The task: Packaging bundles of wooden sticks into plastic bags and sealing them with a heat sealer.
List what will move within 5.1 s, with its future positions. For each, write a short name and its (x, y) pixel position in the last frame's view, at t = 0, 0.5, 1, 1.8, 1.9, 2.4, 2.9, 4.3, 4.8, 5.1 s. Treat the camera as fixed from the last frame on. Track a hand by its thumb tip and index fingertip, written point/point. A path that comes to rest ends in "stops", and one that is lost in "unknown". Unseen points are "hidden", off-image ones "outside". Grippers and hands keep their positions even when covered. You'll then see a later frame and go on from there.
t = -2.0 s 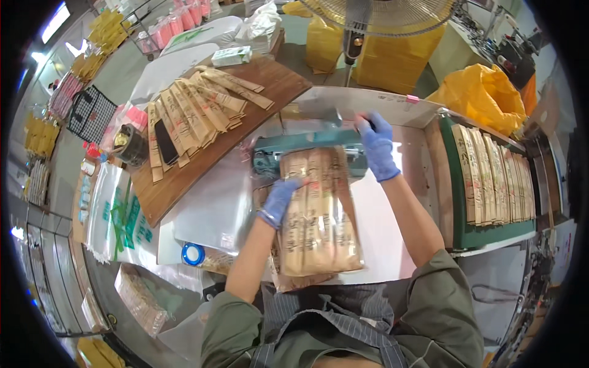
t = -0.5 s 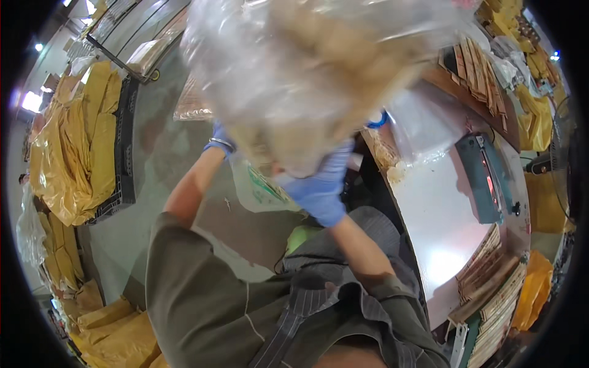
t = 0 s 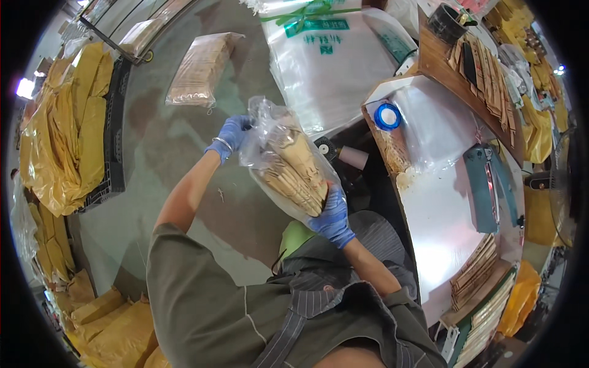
bagged bundle of sleeved chopsticks: (293, 170) (289, 180) (298, 182) stops
large translucent plastic bag: (290, 179) (298, 185) (291, 174) (379, 209) stops
bundle of paper-sleeved chopsticks: (473, 271) (473, 271) (473, 271) (473, 271) (473, 271) (473, 271) (473, 271) (500, 271) (416, 286) (420, 282)
handful of paper-sleeved chopsticks: (488, 313) (488, 313) (488, 313) (488, 313) (488, 313) (488, 313) (496, 281) hidden hidden hidden
small clear plastic bag: hidden hidden hidden hidden (448, 164) (462, 185) (461, 188) (461, 188) (461, 188) (454, 181)
left hand: (253, 131)/(257, 125) (257, 132)/(252, 134) (242, 106)/(234, 114) (443, 187)/(438, 183) (440, 172)/(435, 169) (448, 173)/(457, 163) (466, 247)/(475, 229) (479, 285)/(510, 239) (443, 250)/(441, 248) (440, 191)/(455, 179)
right hand: (308, 208)/(324, 181) (310, 213)/(321, 183) (315, 239)/(318, 232) (435, 194)/(435, 193) (440, 191)/(440, 192) (460, 217)/(462, 220) (497, 283)/(491, 287) (482, 289)/(514, 272) (457, 266)/(452, 257) (454, 256)/(449, 245)

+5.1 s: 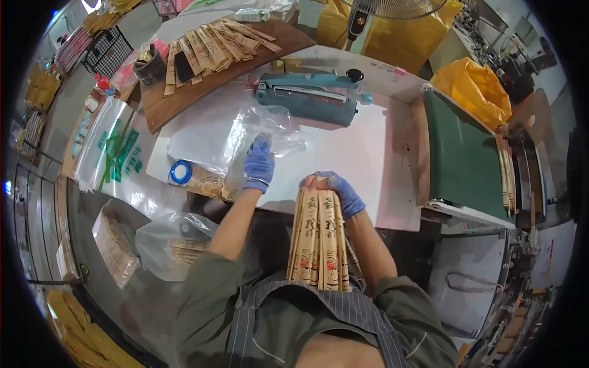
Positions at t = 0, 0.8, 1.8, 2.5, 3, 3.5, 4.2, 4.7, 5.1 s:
bundle of paper-sleeved chopsticks: (318, 235) (326, 235) (305, 144) (330, 159) (290, 154) (281, 154) (276, 159) stops
small clear plastic bag: (267, 140) (330, 207) (307, 133) (331, 151) (293, 150) (283, 154) (278, 157) stops
small clear plastic bag: hidden hidden hidden hidden hidden (219, 141) (220, 129) (230, 116) (273, 137)
left hand: (273, 156)/(270, 135) (317, 243)/(324, 244) (286, 99)/(289, 101) (331, 126)/(332, 121) (272, 172)/(267, 167) (217, 134)/(213, 135) (207, 114)/(210, 106) (251, 134)/(235, 108) (337, 141)/(326, 115)
right hand: (324, 184)/(309, 183) (346, 243)/(348, 227) (332, 124)/(341, 103) (348, 55)/(350, 53) (356, 93)/(356, 93) (259, 141)/(270, 131) (252, 138)/(255, 141) (389, 163)/(387, 158) (509, 199)/(512, 199)

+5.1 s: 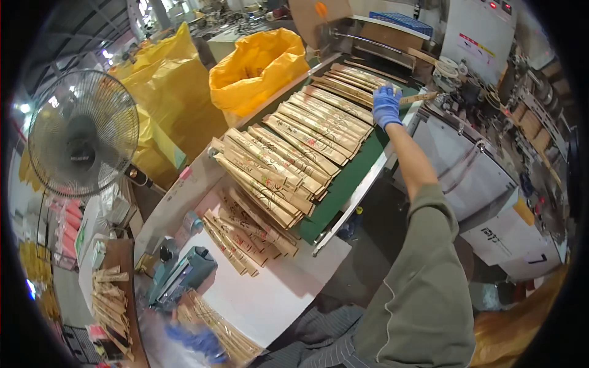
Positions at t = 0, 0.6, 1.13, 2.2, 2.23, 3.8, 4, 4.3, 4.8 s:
brown paper chopstick sleeve: (414, 98) (203, 338) outside outside (232, 367) (420, 284) (430, 274) (376, 266) (304, 298)
brown paper chopstick sleeve: hidden (322, 334) (322, 334) (267, 346) (268, 346) (388, 301) (401, 287) (341, 295) (320, 231)
bare wooden chopsticks: hidden hidden hidden (262, 338) (258, 334) (436, 291) (519, 200) (508, 198) (516, 202)
left hand: (201, 316)/(177, 309) (240, 329)/(248, 329) (241, 351)/(241, 341) (263, 358)/(259, 356) (263, 358)/(259, 355) (409, 292)/(408, 295) (413, 290)/(408, 289) (358, 281)/(353, 281) (295, 301)/(296, 308)
right hand: (379, 96)/(381, 90) (216, 305)/(219, 299) (200, 338)/(204, 337) (230, 325)/(232, 325) (231, 328)/(233, 327) (439, 263)/(437, 262) (536, 200)/(536, 202) (527, 173)/(525, 176) (536, 195)/(538, 194)

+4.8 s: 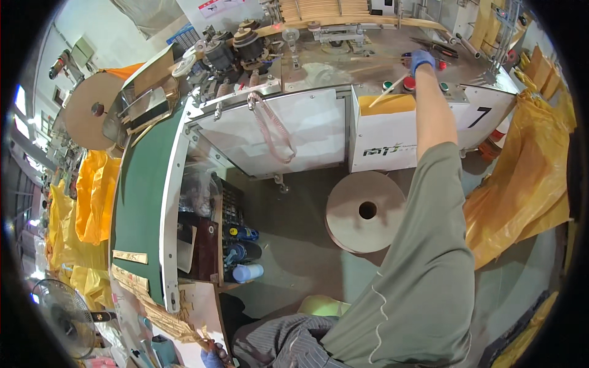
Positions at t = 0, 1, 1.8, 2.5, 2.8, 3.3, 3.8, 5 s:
bundle of paper-sleeved chopsticks: (170, 322) (170, 322) (170, 322) (174, 325) (168, 352) outside outside outside
brown paper chopstick sleeve: (204, 339) (58, 238) hidden hidden hidden hidden hidden hidden
brown paper chopstick sleeve: (156, 303) (54, 235) hidden hidden hidden hidden hidden hidden
left hand: (212, 340)/(217, 344) (142, 343)/(118, 346) outside (165, 318)/(168, 326) (177, 348)/(164, 341) outside/(167, 365) outside outside
right hand: (408, 62)/(411, 59) (54, 239)/(53, 232) (159, 314)/(145, 307) (163, 310)/(163, 292) (168, 345)/(165, 334) outside outside outside

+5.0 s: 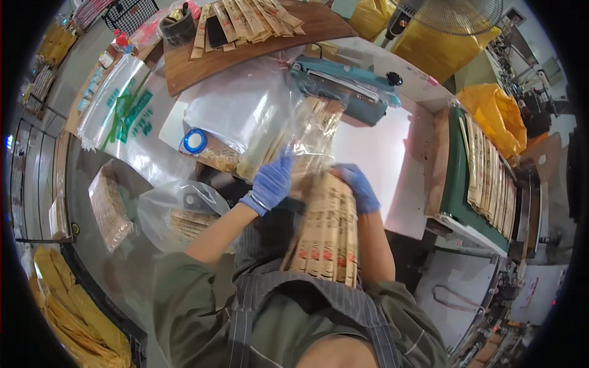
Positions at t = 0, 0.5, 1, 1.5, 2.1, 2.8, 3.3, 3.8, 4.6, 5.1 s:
large translucent plastic bag: (181, 216) (181, 216) (181, 216) (181, 216) (181, 216) (181, 216) (198, 231) (196, 234) (176, 246) (176, 237)
teal heat sealer with lever: (342, 89) (342, 89) (342, 89) (342, 89) (342, 90) (330, 87) stops
bundle of paper-sleeved chopsticks: (304, 138) (304, 138) (304, 138) (304, 138) (304, 157) (304, 185) (182, 221) (202, 236) (192, 249) (198, 242)
small clear plastic bag: (304, 135) (304, 135) (304, 135) (304, 135) (305, 153) (306, 178) (178, 218) (202, 236) (192, 249) (198, 242)
small clear plastic bag: (308, 147) (351, 203) (435, 163) (409, 132) (322, 119) (300, 169) (165, 218) (186, 234) (184, 244) (190, 235)
bundle of paper-sleeved chopsticks: (326, 228) (342, 230) (430, 161) (402, 147) (318, 127) (305, 181) (179, 221) (192, 234) (187, 244) (192, 236)
left hand: (286, 167)/(292, 145) (318, 252)/(345, 245) (398, 109)/(409, 98) (398, 148)/(397, 128) (322, 109)/(314, 89) (284, 212)/(276, 169) (159, 213)/(163, 202) (161, 229)/(163, 207) (215, 240)/(214, 230) (210, 233)/(211, 224)
right hand: (333, 170)/(327, 177) (354, 251)/(359, 230) (452, 180)/(459, 180) (415, 92)/(418, 88) (392, 94)/(393, 90) (320, 191)/(322, 173) (204, 243)/(201, 204) (208, 242)/(202, 217) (229, 248)/(231, 246) (230, 236)/(231, 232)

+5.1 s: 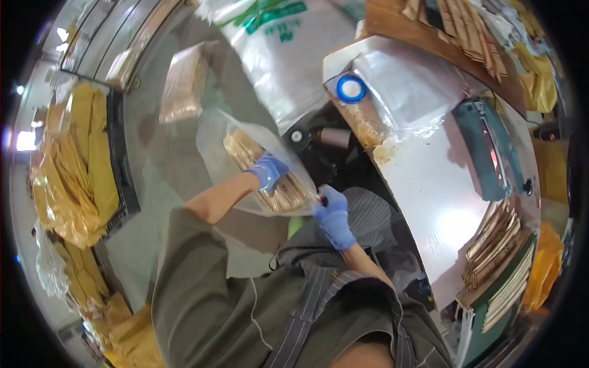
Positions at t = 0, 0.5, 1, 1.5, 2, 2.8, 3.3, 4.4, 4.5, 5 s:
large translucent plastic bag: (256, 166) (213, 182) (241, 189) (337, 176) stops
small clear plastic bag: (267, 168) hidden hidden hidden hidden hidden (330, 174) stops
bundle of paper-sleeved chopsticks: (267, 168) hidden hidden hidden hidden hidden (330, 174) stops
bundle of paper-sleeved chopsticks: (491, 244) (491, 244) (491, 244) (493, 222) (477, 219) (484, 219) (415, 251) (386, 226) stops
small clear plastic bag: hidden hidden hidden hidden hidden hidden hidden (430, 112) (430, 126) (437, 146)
left hand: (284, 175)/(288, 166) (148, 155)/(146, 153) (179, 165)/(182, 162) (388, 153)/(402, 148) (501, 226)/(499, 202) (468, 241)/(499, 220) (464, 231)/(453, 242) (418, 130)/(411, 129) (427, 149)/(419, 147) (418, 172)/(423, 160)
right hand: (315, 200)/(319, 197) (284, 211)/(280, 201) (298, 206)/(299, 201) (514, 244)/(522, 250) (506, 230)/(504, 241) (497, 273)/(533, 255) (482, 241)/(474, 219) (436, 186)/(427, 179) (437, 186)/(429, 178) (445, 191)/(436, 185)

